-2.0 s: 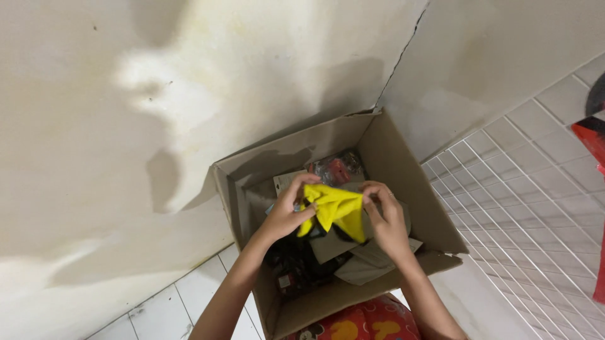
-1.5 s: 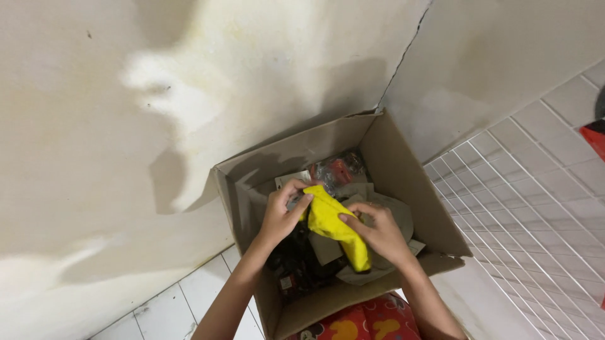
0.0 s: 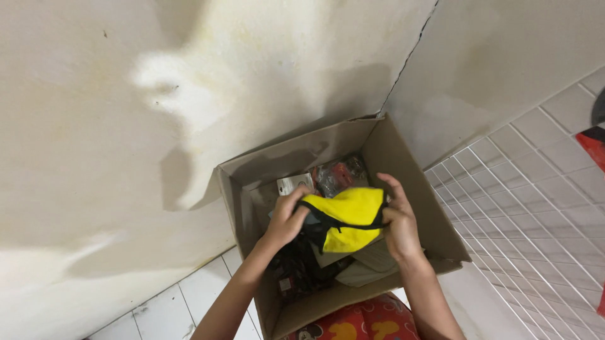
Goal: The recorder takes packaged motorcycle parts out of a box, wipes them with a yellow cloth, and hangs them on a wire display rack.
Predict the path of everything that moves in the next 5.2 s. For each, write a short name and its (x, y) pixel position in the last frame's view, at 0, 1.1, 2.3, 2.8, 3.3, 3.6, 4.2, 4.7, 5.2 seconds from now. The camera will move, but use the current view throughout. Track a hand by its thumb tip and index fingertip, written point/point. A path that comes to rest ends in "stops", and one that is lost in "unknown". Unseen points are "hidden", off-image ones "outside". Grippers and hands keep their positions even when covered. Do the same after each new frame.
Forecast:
yellow cloth with black trim: (346, 219) (337, 243) (340, 185) (321, 218) (316, 199) (331, 203) (307, 201) (320, 195) (351, 208)
left hand: (307, 207)/(315, 200) (329, 280)/(337, 269) (302, 194)/(276, 152) (268, 194)/(264, 180) (260, 210)/(247, 203) (274, 205)/(272, 196) (284, 217)/(281, 192) (290, 193)/(283, 166) (325, 187)/(305, 174)
right hand: (382, 222)/(383, 174) (343, 215)/(335, 214) (390, 201)/(396, 176) (361, 209)/(363, 155) (381, 196)/(378, 184) (379, 177)/(380, 171) (343, 236)/(338, 226) (347, 245)/(343, 226) (355, 200)/(372, 163)

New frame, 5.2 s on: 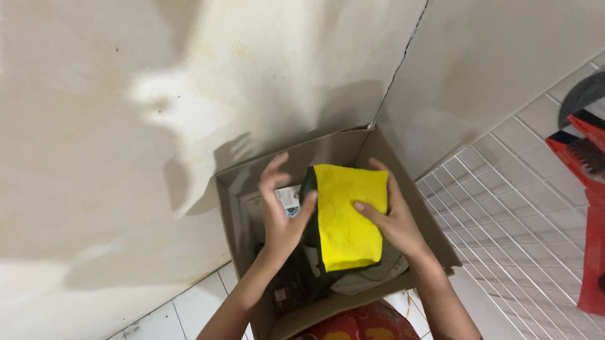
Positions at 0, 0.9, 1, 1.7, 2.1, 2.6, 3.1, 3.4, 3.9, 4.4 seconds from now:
yellow cloth with black trim: (348, 217) (385, 179) (404, 181) (406, 201) (410, 191) (295, 212) (301, 216) (302, 233) (303, 207) (302, 219)
red and clear blister pack of pink rollers: hidden (334, 192) (334, 192) (335, 195) (341, 185) (307, 246) (300, 240) (306, 213) (308, 235) (294, 219)
left hand: (320, 196)/(301, 183) (340, 154)/(347, 154) (334, 160)/(334, 163) (329, 205)/(318, 191) (330, 194)/(329, 181) (284, 211)/(305, 208) (271, 209)/(301, 200) (278, 207)/(305, 200) (276, 202)/(310, 200) (271, 194)/(305, 192)
right hand: (351, 209)/(368, 173) (380, 191)/(397, 168) (401, 190)/(422, 170) (409, 199)/(421, 195) (412, 186)/(428, 168) (297, 236)/(279, 218) (306, 243)/(292, 215) (306, 249)/(295, 225) (305, 224)/(297, 200) (306, 240)/(298, 210)

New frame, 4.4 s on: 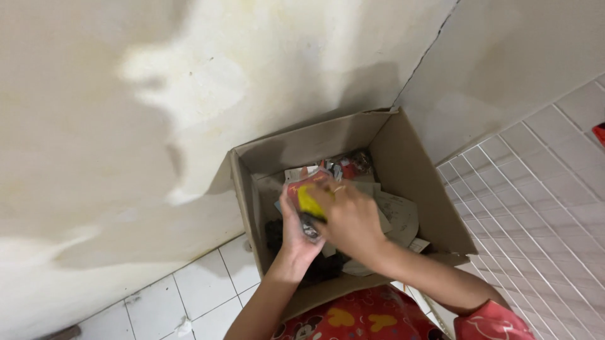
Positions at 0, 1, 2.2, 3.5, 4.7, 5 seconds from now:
yellow cloth with black trim: (311, 201) (316, 228) (319, 241) (311, 210) (324, 225) (310, 241)
red and clear blister pack of pink rollers: (304, 201) (306, 200) (311, 203) (304, 218) (300, 197) (307, 198)
left hand: (279, 173)/(314, 173) (275, 183)/(309, 178) (286, 194)/(306, 170) (279, 182)/(313, 178) (272, 181)/(299, 172) (278, 185)/(304, 167)
right hand: (314, 223)/(308, 191) (316, 240)/(312, 215) (329, 250)/(321, 229) (317, 219)/(306, 200) (341, 231)/(326, 216) (323, 246)/(304, 229)

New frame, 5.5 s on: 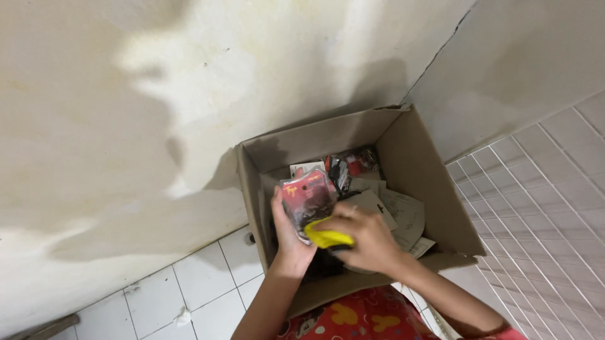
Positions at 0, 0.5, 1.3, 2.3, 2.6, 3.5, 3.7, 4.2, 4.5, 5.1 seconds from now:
yellow cloth with black trim: (327, 235) (351, 228) (331, 235) (301, 199) (316, 190) (349, 202) (313, 228) (322, 224) (321, 213) (341, 227)
red and clear blister pack of pink rollers: (309, 201) (315, 197) (294, 203) (310, 228) (309, 221) (311, 210) (308, 197) (313, 198) (316, 203) (310, 209)
left hand: (272, 182)/(307, 174) (307, 207)/(285, 175) (260, 201)/(276, 167) (287, 204)/(316, 191) (283, 195)/(312, 184) (278, 195)/(299, 168) (280, 188)/(304, 167) (287, 185)/(316, 169) (299, 193)/(317, 168) (280, 197)/(294, 165)
right hand: (335, 243)/(320, 228) (352, 236)/(342, 213) (334, 244)/(318, 220) (305, 210)/(299, 189) (317, 206)/(312, 182) (339, 218)/(333, 194) (301, 251)/(299, 228) (308, 242)/(312, 236) (315, 221)/(312, 209) (333, 232)/(331, 224)

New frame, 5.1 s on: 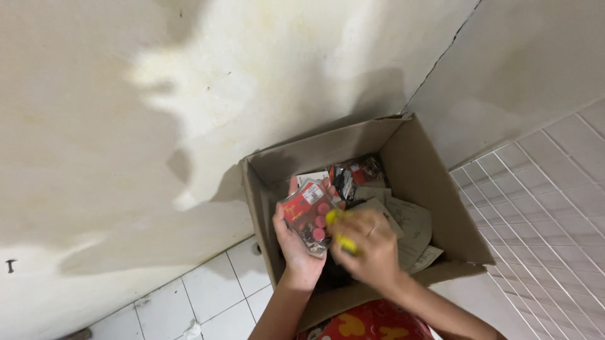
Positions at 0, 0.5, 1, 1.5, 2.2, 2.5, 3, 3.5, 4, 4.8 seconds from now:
yellow cloth with black trim: (342, 233) (321, 240) (317, 233) (322, 198) (322, 181) (348, 174) (329, 189) (315, 231) (334, 205) (350, 233)
red and clear blister pack of pink rollers: (311, 215) (310, 207) (317, 203) (321, 227) (309, 215) (318, 218) (331, 223) (317, 203) (331, 230) (321, 208)
left hand: (282, 204)/(295, 173) (282, 206)/(295, 174) (298, 203)/(315, 174) (294, 202)/(320, 190) (279, 198)/(294, 171) (281, 202)/(301, 178) (296, 192)/(325, 190) (299, 197)/(318, 182) (300, 185)/(334, 197) (297, 195)/(324, 178)
right hand: (334, 238)/(332, 230) (310, 244)/(307, 235) (306, 237)/(307, 224) (313, 202)/(313, 191) (309, 202)/(319, 165) (330, 186)/(350, 171) (321, 214)/(321, 183) (320, 237)/(311, 216) (335, 217)/(324, 196) (321, 258)/(314, 252)

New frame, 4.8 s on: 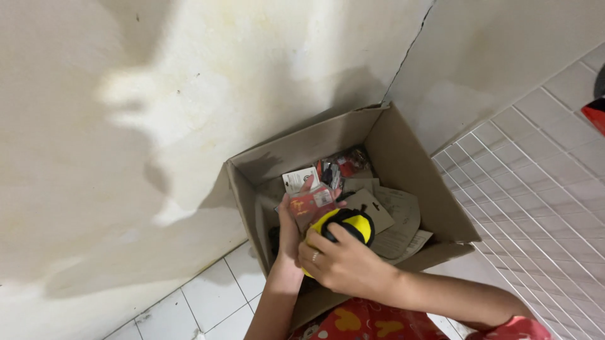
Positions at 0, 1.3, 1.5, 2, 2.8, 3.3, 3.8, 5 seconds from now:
yellow cloth with black trim: (340, 231) (347, 226) (335, 213) (339, 209) (337, 209) (340, 203) (333, 216) (347, 216)
red and clear blister pack of pink rollers: (311, 208) (307, 215) (306, 218) (309, 221) (309, 217) (306, 218) (300, 212) (303, 208)
left hand: (286, 196)/(313, 176) (273, 194)/(299, 173) (283, 195)/(305, 179) (287, 196)/(307, 182) (294, 197)/(323, 183) (281, 198)/(306, 178) (278, 200)/(306, 177) (273, 194)/(290, 182)
right hand: (311, 259)/(305, 252) (344, 228)/(332, 218) (322, 223)/(317, 210) (319, 227)/(321, 219) (324, 247)/(317, 228) (328, 235)/(318, 219) (325, 244)/(313, 228) (333, 243)/(327, 237)

